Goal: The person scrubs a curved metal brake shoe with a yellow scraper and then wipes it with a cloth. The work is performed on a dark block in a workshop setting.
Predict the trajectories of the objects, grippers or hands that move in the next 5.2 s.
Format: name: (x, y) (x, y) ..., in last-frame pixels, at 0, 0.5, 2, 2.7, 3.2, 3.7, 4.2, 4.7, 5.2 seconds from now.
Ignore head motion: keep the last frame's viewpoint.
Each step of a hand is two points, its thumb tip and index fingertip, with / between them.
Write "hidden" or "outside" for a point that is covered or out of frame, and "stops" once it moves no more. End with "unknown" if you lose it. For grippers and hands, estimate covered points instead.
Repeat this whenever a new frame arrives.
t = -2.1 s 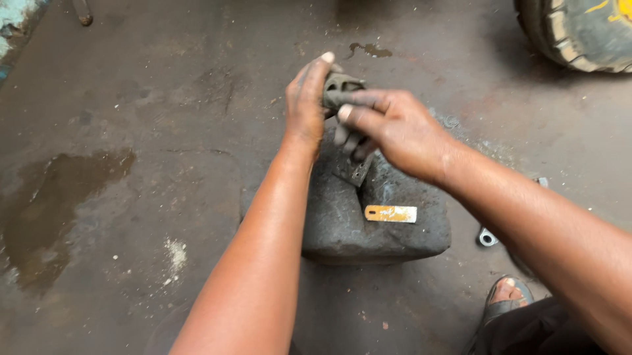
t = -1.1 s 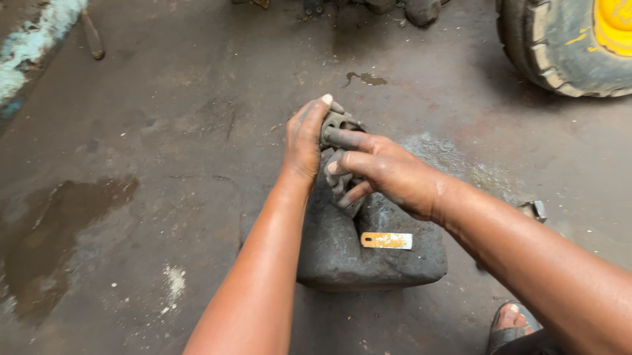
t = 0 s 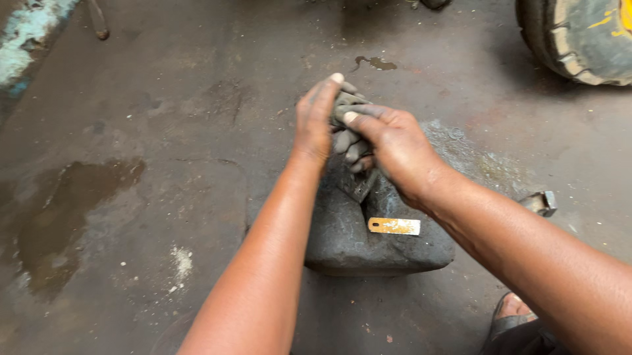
left hand: (333, 81)/(348, 94) (317, 78)/(335, 89) (339, 92)/(354, 107) (334, 91)/(351, 103) (333, 86)/(351, 101) (356, 71)/(364, 96) (342, 77)/(356, 99) (331, 74)/(346, 85) (337, 73)/(353, 81)
right hand: (353, 116)/(336, 125) (363, 108)/(347, 111) (351, 124)/(358, 117) (345, 125)/(348, 131) (346, 122)/(347, 129) (354, 130)/(354, 123) (349, 115)/(342, 126) (347, 112)/(345, 125) (344, 110)/(337, 123)

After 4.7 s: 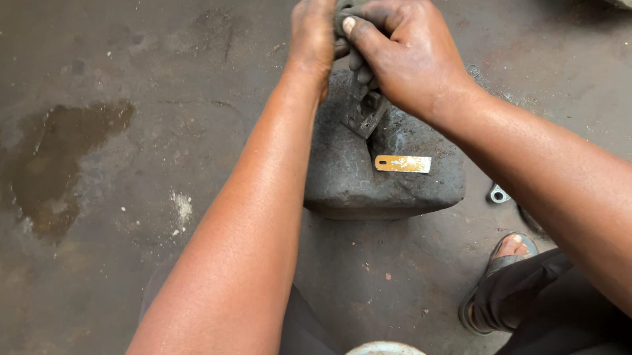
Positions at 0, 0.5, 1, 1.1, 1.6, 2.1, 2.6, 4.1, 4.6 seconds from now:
left hand: outside/(352, 4) outside outside outside outside outside outside outside (319, 4)/(348, 12)
right hand: (352, 26)/(350, 45) (348, 23)/(341, 44) (346, 18)/(337, 31) (348, 19)/(339, 37) (354, 20)/(343, 41) (350, 18)/(337, 39) (354, 16)/(338, 33) outside/(355, 6) (361, 18)/(358, 4)

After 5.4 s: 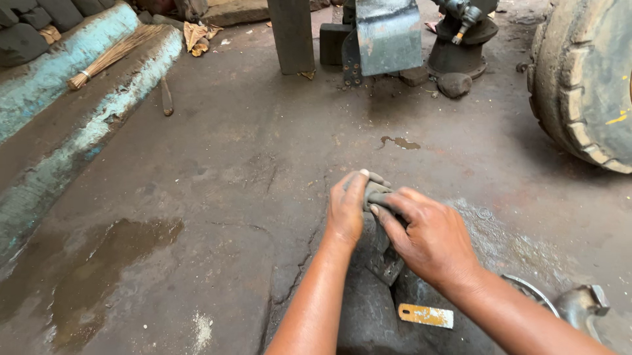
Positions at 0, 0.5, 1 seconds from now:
curved metal brake shoe: (384, 237) (382, 228) (377, 224)
right hand: (378, 213)/(383, 202) (381, 208)/(379, 198) (382, 204)/(373, 193)

